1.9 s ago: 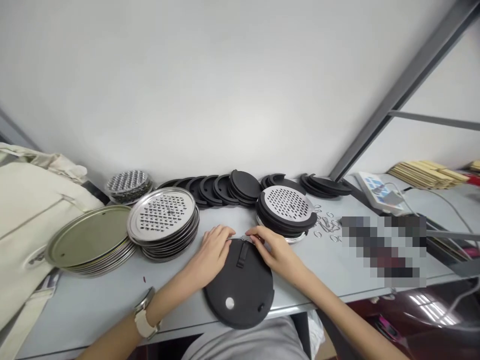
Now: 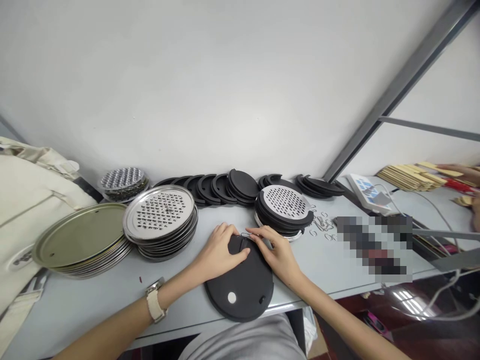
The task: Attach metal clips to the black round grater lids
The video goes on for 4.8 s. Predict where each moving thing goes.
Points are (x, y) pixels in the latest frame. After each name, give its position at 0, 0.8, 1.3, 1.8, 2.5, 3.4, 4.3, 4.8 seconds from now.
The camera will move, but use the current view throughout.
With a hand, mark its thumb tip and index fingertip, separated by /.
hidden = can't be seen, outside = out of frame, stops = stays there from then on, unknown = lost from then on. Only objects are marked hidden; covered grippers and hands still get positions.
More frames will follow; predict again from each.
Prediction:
left hand: (246, 249)/(240, 241) (246, 250)/(240, 242) (247, 251)/(240, 242) (247, 250)/(240, 242) (246, 251)/(239, 242) (246, 250)/(239, 242) (242, 243)/(244, 242) (240, 234)/(244, 240)
right hand: (254, 236)/(246, 231) (252, 240)/(246, 241) (252, 241)/(244, 238) (252, 242)/(243, 237) (251, 243)/(244, 245) (250, 244)/(243, 247) (252, 244)/(244, 246) (253, 242)/(247, 249)

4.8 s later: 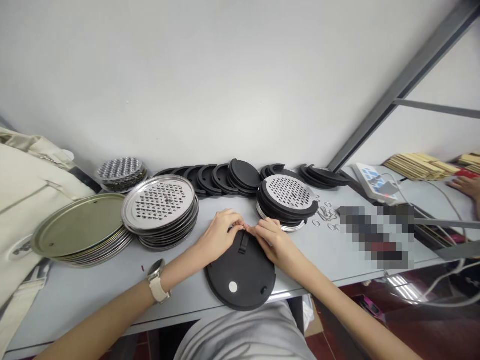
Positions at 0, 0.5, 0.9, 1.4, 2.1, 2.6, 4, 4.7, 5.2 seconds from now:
black round grater lid: (241, 269) (241, 270) (240, 270) (241, 273) (240, 277) (240, 279) (240, 280) (241, 278) (236, 274)
small metal clip: (246, 229) (247, 229) (248, 230) (256, 237) (252, 234) stops
left hand: (242, 224)/(246, 230) (242, 226)/(247, 236) (241, 227)/(246, 239) (243, 230)/(247, 239) (245, 232)/(248, 238) (246, 231)/(249, 236) (247, 232)/(250, 236) (253, 267)/(247, 231) (247, 251)/(249, 233)
right hand: (255, 232)/(249, 239) (255, 233)/(252, 242) (256, 232)/(256, 244) (264, 244)/(252, 238) (258, 237)/(256, 240) (256, 237)/(252, 230) (263, 243)/(265, 252) (263, 242)/(267, 250) (262, 245)/(270, 250)

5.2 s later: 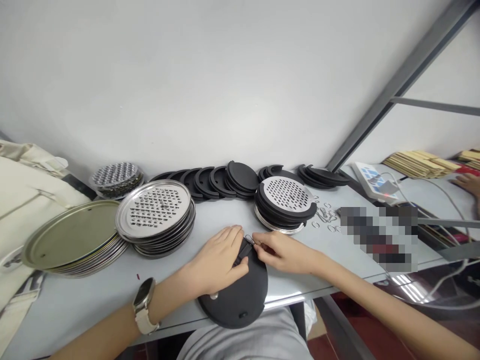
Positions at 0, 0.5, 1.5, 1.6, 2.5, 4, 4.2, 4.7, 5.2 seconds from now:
small metal clip: (250, 240) (247, 239) (253, 243) (253, 243) (254, 247) (254, 249) stops
left hand: (244, 257)/(247, 238) (247, 257)/(246, 241) (246, 256)/(256, 233) (247, 256)/(256, 234) (247, 259)/(256, 239) stops
right hand: (260, 251)/(267, 255) (256, 246)/(262, 255) (256, 249)/(259, 254) (256, 250)/(258, 254) (258, 258)/(261, 263) (261, 258)/(261, 265) (260, 257)/(260, 263) (260, 257)/(261, 265) (259, 258)/(265, 269)

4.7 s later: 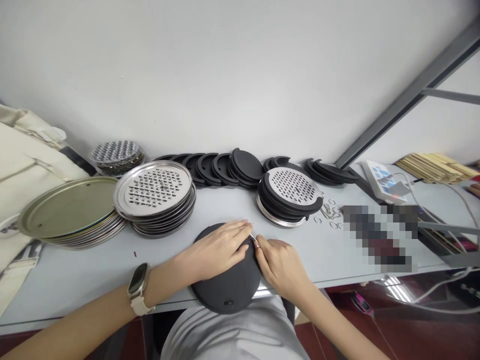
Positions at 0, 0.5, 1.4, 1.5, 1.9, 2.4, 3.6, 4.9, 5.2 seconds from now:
black round grater lid: (226, 267) (225, 268) (225, 268) (225, 267) (224, 267) (226, 267) (216, 258) (209, 269) (215, 266)
small metal clip: (253, 238) (253, 239) (254, 240) (254, 239) (255, 240) hidden (250, 233) (249, 228) (251, 228)
left hand: (247, 248)/(256, 230) (247, 248)/(254, 230) (246, 248)/(255, 229) (247, 248)/(256, 229) (247, 248)/(258, 226) (249, 246)/(263, 236) (243, 241)/(238, 231) (245, 216)/(239, 233) (240, 218)/(233, 233)
right hand: (258, 246)/(258, 254) (257, 246)/(262, 258) (258, 251)/(264, 264) (258, 249)/(263, 263) (258, 248)/(263, 262) (258, 244)/(267, 264) (257, 241)/(263, 247) (256, 232)/(263, 247) (257, 232)/(265, 247)

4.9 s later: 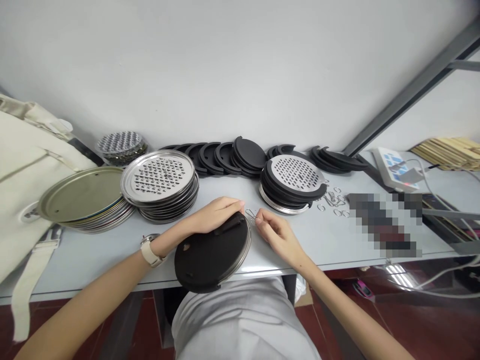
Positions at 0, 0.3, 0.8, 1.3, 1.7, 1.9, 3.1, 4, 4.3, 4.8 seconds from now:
black round grater lid: (212, 251) (218, 249) (217, 249) (217, 250) (216, 244) (216, 242) (216, 244) (216, 245) stops
left hand: (246, 202)/(241, 218) (241, 205)/(235, 219) (247, 208)/(235, 223) (245, 208)/(235, 222) (240, 208)/(235, 217) (236, 206)/(235, 212) (243, 208)/(249, 213) (239, 211)/(245, 217) stops
right hand: (257, 218)/(264, 231) (258, 218)/(266, 231) (254, 227)/(263, 238) (252, 232)/(265, 241) (251, 231)/(264, 240) (251, 227)/(260, 237) (251, 221)/(249, 223) (255, 225)/(249, 222) (252, 230)/(242, 221) (230, 284)/(220, 262)

